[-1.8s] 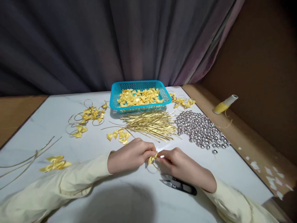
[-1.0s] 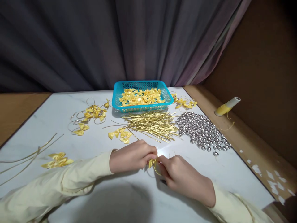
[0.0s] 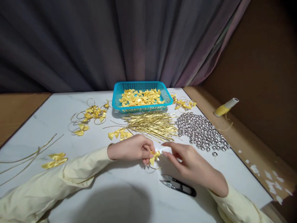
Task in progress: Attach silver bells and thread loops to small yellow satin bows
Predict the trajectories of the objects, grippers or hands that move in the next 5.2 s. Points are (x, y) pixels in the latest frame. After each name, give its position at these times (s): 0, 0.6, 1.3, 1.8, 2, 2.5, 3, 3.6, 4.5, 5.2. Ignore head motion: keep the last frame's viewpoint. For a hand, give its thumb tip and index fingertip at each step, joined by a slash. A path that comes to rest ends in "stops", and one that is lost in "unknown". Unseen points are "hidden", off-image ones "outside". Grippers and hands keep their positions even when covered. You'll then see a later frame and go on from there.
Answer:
yellow satin bow with bell and gold loop: (155, 157) (154, 148) (155, 137) (157, 137) (158, 138) (157, 138) (156, 137) (155, 141) (156, 146) (153, 143)
sewing needle with yellow thread: (162, 149) (177, 146) hidden hidden hidden hidden (168, 137) (163, 143) (159, 139) (163, 144)
left hand: (154, 157)/(156, 159) (155, 148)/(154, 151) (155, 137)/(154, 140) (157, 141)/(156, 143) (157, 143)/(157, 144) (157, 143)/(158, 143) (155, 139)/(156, 141) (151, 144)/(155, 146) (151, 149)/(161, 145) (152, 144)/(158, 139)
right hand: (169, 154)/(162, 148) (189, 131)/(187, 128) (163, 150)/(160, 147) (163, 151)/(158, 150) (164, 152)/(159, 153) (162, 151)/(157, 153) (171, 145)/(171, 137) (165, 145)/(165, 149) (161, 138)/(160, 145) (167, 149)/(167, 153)

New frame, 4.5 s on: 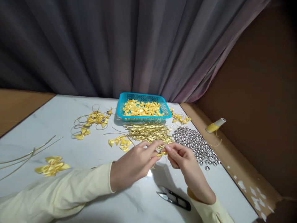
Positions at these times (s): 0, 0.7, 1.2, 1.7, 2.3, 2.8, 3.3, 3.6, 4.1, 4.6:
yellow satin bow with bell and gold loop: (161, 154) (159, 151) (160, 152) (161, 150) (163, 149) stops
sewing needle with yellow thread: (165, 147) (168, 152) (165, 160) hidden hidden hidden hidden hidden hidden hidden
left hand: (157, 156)/(166, 153) (159, 151)/(164, 148) (159, 149)/(160, 147) (160, 150)/(161, 148) (163, 150)/(164, 145) (163, 149)/(164, 142) (165, 151)/(165, 147) stops
right hand: (167, 146)/(165, 154) (171, 157)/(171, 161) (170, 165)/(172, 174) (157, 164)/(161, 165) (162, 159)/(169, 172) (162, 159)/(170, 171) (162, 159)/(171, 171) (162, 158)/(169, 172) (163, 158)/(167, 171) (161, 158)/(164, 171)

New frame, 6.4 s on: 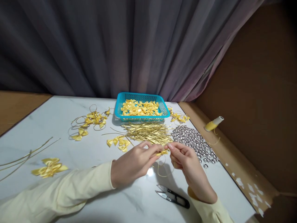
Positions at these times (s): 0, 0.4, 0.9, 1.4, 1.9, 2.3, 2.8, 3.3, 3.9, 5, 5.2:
yellow satin bow with bell and gold loop: (161, 152) (162, 150) (161, 149) (160, 147) (161, 148) (160, 148) (156, 148) (153, 136) (160, 125) (167, 113) (167, 113)
sewing needle with yellow thread: (166, 146) (167, 147) (165, 149) (166, 150) (166, 151) (166, 152) (193, 146) (185, 137) hidden hidden hidden
left hand: (158, 157)/(166, 151) (157, 154)/(166, 152) (158, 151)/(162, 148) (156, 149)/(159, 144) (157, 152)/(163, 146) (157, 149)/(160, 144) (155, 146)/(157, 146) (152, 136)/(157, 136) (159, 117)/(154, 129) (163, 112)/(155, 119) (164, 118)/(153, 136)
right hand: (169, 145)/(167, 151) (170, 146)/(171, 151) (168, 153)/(165, 158) (166, 154)/(163, 153) (166, 158)/(163, 160) (167, 156)/(169, 163) (199, 147)/(197, 155) (186, 141)/(182, 144) (163, 132)/(159, 126) (174, 118)/(169, 137) (173, 120)/(171, 135)

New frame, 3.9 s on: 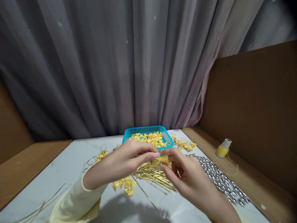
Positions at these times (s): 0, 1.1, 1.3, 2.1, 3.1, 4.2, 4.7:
yellow satin bow with bell and gold loop: (160, 160) (165, 149) (165, 149) (165, 150) (162, 155) (161, 153) (161, 159)
left hand: (158, 154)/(156, 165) (161, 149)/(156, 155) (163, 154)/(156, 172) (166, 155)/(165, 158) (162, 150)/(163, 149) (160, 151)/(161, 149) (158, 159)/(163, 158)
right hand: (164, 167)/(161, 161) (170, 153)/(170, 171) (170, 155)/(172, 169) (172, 161)/(176, 170) (167, 154)/(167, 162) (166, 156)/(165, 160) (167, 161)/(166, 166)

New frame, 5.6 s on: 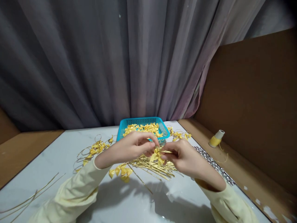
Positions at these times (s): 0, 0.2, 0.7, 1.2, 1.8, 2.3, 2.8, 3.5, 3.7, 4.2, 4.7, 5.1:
yellow satin bow with bell and gold loop: (156, 155) (157, 160) (156, 164) (155, 164) (157, 165) (156, 166) (156, 165) (160, 163) (162, 161) (162, 158) (164, 155) (165, 155)
left hand: (156, 145)/(159, 150) (162, 151)/(157, 158) (158, 166)/(147, 171) (161, 167)/(148, 171) (161, 162)/(153, 169) (154, 168)/(151, 176) (158, 163)/(152, 175) (161, 160)/(153, 169) (161, 158)/(155, 169) (159, 157)/(153, 164) (161, 154)/(153, 161) (160, 154)/(155, 162)
right hand: (165, 157)/(165, 164) (173, 161)/(167, 168) (174, 169)/(166, 173) (173, 169)/(168, 174) (173, 168)/(169, 173) (176, 171)/(171, 174) (176, 170)/(170, 174) (175, 165)/(177, 170) (176, 163)/(178, 169) (179, 161)/(172, 164) (178, 159)/(170, 161) (181, 158)/(169, 160)

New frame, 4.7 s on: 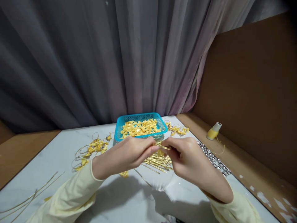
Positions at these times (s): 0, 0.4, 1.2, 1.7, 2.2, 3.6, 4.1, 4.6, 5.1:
yellow satin bow with bell and gold loop: (159, 150) (159, 150) (159, 149) (156, 147) (155, 148) (156, 148) (154, 150) (162, 180) (162, 183)
sewing needle with yellow thread: hidden hidden (162, 145) (170, 141) (187, 139) (236, 121) (240, 137) hidden hidden
left hand: (155, 149)/(148, 156) (154, 149)/(150, 157) (155, 147)/(152, 156) (154, 145)/(149, 154) (152, 148)/(151, 154) (152, 150)/(152, 156) (151, 149)/(151, 156) (155, 181)/(152, 189) (141, 197)/(156, 177)
right hand: (173, 153)/(165, 156) (176, 152)/(164, 154) (171, 149)/(166, 153) (176, 141)/(175, 140) (196, 141)/(187, 136) (248, 116)/(239, 104) (244, 115)/(241, 103) (162, 186)/(159, 181) (165, 184)/(164, 187)

